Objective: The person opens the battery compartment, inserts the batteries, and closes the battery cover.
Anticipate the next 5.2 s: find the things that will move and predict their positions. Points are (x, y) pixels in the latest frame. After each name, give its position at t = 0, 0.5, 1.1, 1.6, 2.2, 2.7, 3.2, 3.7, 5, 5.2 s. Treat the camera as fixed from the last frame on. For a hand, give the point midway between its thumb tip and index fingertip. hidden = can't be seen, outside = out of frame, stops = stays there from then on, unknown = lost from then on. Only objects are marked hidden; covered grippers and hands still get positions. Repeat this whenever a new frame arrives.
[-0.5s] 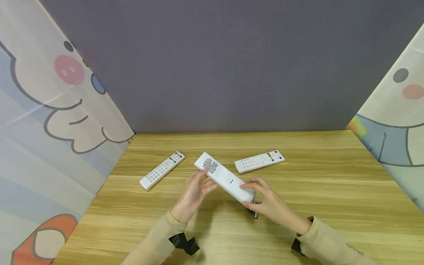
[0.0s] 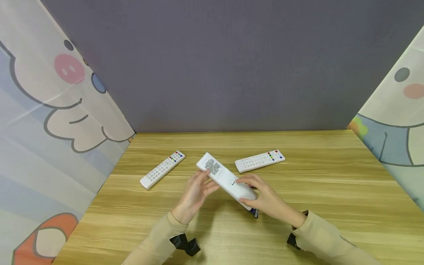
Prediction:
white remote control with QR label: (226, 180) (226, 179) (227, 179) (227, 180) (226, 181) (225, 180) (225, 180) (224, 180) (213, 181) (213, 181)
white battery cover: (242, 191) (243, 192) (242, 193) (243, 194) (245, 193) (245, 187) (247, 184) (250, 180) (269, 186) (270, 186)
left hand: (210, 172) (211, 172) (212, 173) (214, 174) (212, 174) (210, 173) (209, 173) (207, 173) (196, 174) (195, 174)
right hand: (239, 195) (236, 196) (236, 198) (237, 200) (239, 197) (243, 189) (247, 187) (251, 182) (267, 189) (269, 190)

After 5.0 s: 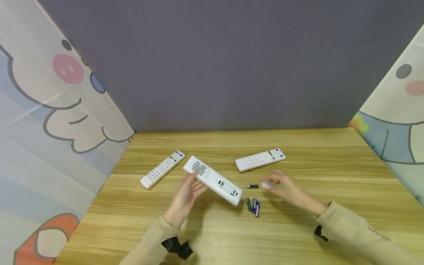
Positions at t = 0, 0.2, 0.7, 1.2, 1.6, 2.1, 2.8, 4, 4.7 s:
white battery cover: (269, 185) (270, 186) (271, 189) (272, 190) (271, 190) (276, 189) stops
right hand: (267, 188) (269, 189) (271, 193) (271, 193) (270, 194) (263, 190) (254, 189) (251, 191) (249, 190)

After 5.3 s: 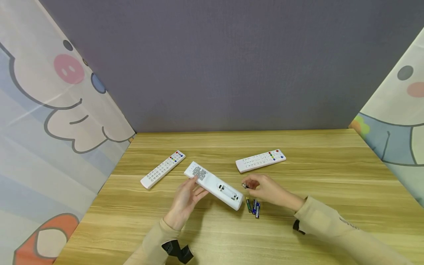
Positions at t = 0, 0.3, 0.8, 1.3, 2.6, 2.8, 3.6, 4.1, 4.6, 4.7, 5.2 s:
black battery: (246, 186) (244, 186) (240, 189) (238, 191) (236, 194) (235, 193) (236, 195) (236, 195) (234, 195) (232, 195) (227, 194)
right hand: (245, 191) (242, 190) (237, 188) (236, 188) (232, 201) (233, 202) (234, 203) (233, 204) (237, 205) (238, 203) (245, 199)

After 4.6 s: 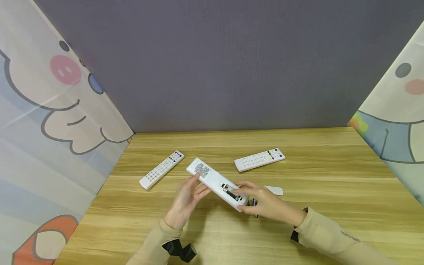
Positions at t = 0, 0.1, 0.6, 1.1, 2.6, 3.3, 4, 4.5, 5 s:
white remote control with QR label: (217, 183) (216, 183) (213, 183) (206, 184) (200, 186) (201, 187) (201, 187) (203, 188) (208, 188)
black battery: (233, 195) (231, 194) (226, 194) (220, 194) (213, 195) (214, 196) (215, 196) (217, 196) (221, 197)
green and gold battery: (248, 205) (248, 205) (248, 205) (248, 205) (247, 204) (248, 203) (245, 196) (245, 191) (243, 191)
blue and silver battery: (256, 212) (256, 212) (256, 212) (256, 212) (256, 212) (263, 216) (271, 215) (267, 213) (258, 212)
left hand: (199, 176) (198, 175) (193, 175) (187, 177) (181, 179) (182, 180) (182, 180) (184, 180) (188, 180)
right hand: (236, 204) (237, 203) (244, 199) (251, 198) (247, 208) (248, 209) (245, 200) (245, 195) (243, 192)

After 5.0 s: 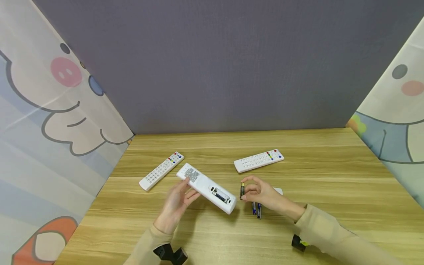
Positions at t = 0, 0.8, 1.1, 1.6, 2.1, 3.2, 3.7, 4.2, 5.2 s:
white remote control with QR label: (207, 188) (212, 188) (213, 189) (213, 188) (215, 189) (216, 189) stops
black battery: (221, 197) (226, 198) (226, 198) (227, 197) (227, 197) (229, 198) (228, 198) (228, 199) (230, 202)
green and gold battery: (242, 191) (238, 193) (237, 193) (234, 195) (230, 194) (232, 196) (231, 196) (230, 196) (232, 199)
left hand: (188, 181) (194, 180) (195, 180) (196, 180) (196, 180) (197, 181) (197, 181) (197, 182) (200, 183)
right hand: (242, 193) (243, 194) (242, 197) (241, 204) (238, 204) (239, 197) (237, 198) (237, 198) (239, 203)

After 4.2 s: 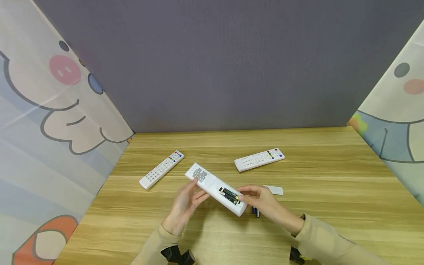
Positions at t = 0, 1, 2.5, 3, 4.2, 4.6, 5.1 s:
right hand: (238, 197) (239, 203) (261, 192) (268, 190) (267, 193) stops

